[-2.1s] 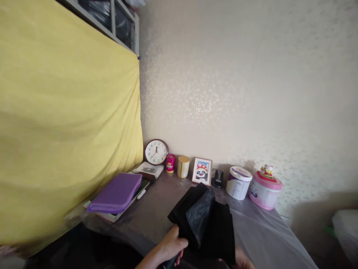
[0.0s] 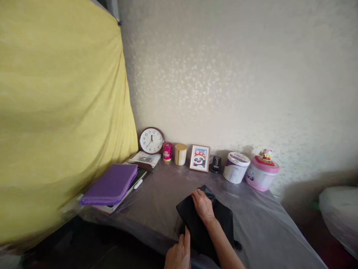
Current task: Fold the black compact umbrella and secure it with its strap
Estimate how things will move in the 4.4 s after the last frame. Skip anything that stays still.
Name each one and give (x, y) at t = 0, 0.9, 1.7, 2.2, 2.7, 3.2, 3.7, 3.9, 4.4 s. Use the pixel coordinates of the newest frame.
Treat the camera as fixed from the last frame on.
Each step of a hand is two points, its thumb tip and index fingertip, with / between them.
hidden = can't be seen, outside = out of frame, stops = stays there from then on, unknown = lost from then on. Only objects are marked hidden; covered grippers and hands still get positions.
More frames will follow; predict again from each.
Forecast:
left hand: (181, 251)/(188, 226) (186, 253)/(190, 222) (187, 254)/(185, 224) (191, 246)/(184, 223) (192, 244)/(185, 222) (191, 244)/(185, 223) (191, 245)/(185, 225) (191, 240)/(190, 223) (194, 245)/(198, 223)
right hand: (193, 194)/(191, 195) (193, 216)/(188, 213) (200, 191)/(198, 196) (233, 205)/(231, 205) (229, 234)/(227, 233) (203, 202)/(204, 198) (188, 206)/(190, 199) (188, 206)/(188, 199) (186, 209)/(180, 209)

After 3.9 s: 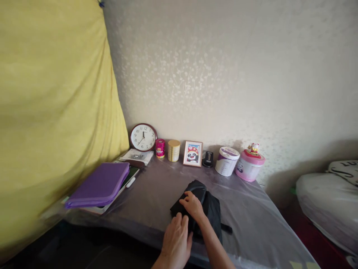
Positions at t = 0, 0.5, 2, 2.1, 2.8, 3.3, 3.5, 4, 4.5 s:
left hand: (186, 233)/(185, 217) (189, 237)/(193, 216) (187, 234)/(187, 211) (187, 234)/(187, 211) (185, 233)/(186, 211) (184, 234)/(185, 211) (187, 232)/(185, 210) (186, 233)/(186, 211) (184, 233)/(183, 217)
right hand: (183, 200)/(183, 194) (181, 204)/(175, 204) (222, 202)/(221, 201) (224, 213)/(223, 212) (221, 218)/(218, 221) (220, 212)/(217, 215) (219, 211)/(216, 216) (199, 188)/(198, 187) (185, 191)/(187, 187)

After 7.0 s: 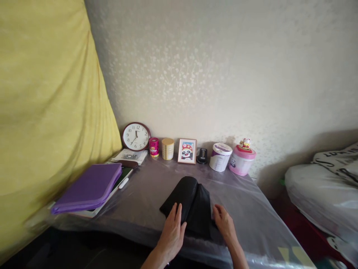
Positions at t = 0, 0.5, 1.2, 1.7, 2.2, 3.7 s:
left hand: (183, 222)/(181, 205) (181, 221)/(181, 205) (181, 221)/(180, 204) (183, 223)/(181, 205) (182, 224)/(182, 206) (178, 228)/(186, 207)
right hand: (214, 207)/(212, 205) (211, 199)/(208, 196) (210, 200)/(209, 203) (212, 201)/(211, 203) (200, 184)/(200, 183) (185, 193)/(181, 188)

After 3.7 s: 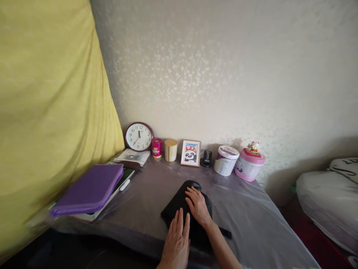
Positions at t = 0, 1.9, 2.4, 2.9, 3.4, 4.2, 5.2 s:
black compact umbrella: (190, 211) (213, 224) (194, 218) (195, 217) (197, 217) (193, 216) (192, 213)
left hand: (180, 237)/(189, 214) (184, 249)/(181, 211) (178, 239)/(172, 210) (181, 239)/(174, 210) (183, 240)/(178, 211) (184, 244)/(179, 220) (181, 242)/(191, 216)

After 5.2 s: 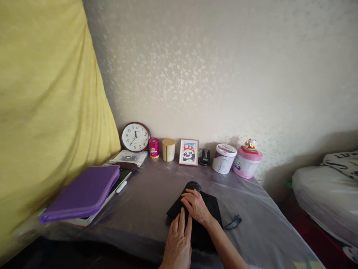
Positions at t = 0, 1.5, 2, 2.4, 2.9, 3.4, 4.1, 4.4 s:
left hand: (181, 242)/(191, 216) (180, 243)/(185, 213) (180, 242)/(185, 219) (180, 243)/(183, 220) (190, 238)/(194, 219) (186, 235)/(192, 216) (187, 234)/(186, 214) (188, 234)/(186, 214)
right hand: (184, 201)/(180, 203) (211, 209)/(211, 205) (186, 192)/(186, 189) (179, 195)/(181, 193) (178, 203)/(174, 200) (185, 204)/(179, 204) (196, 181)/(192, 182) unknown

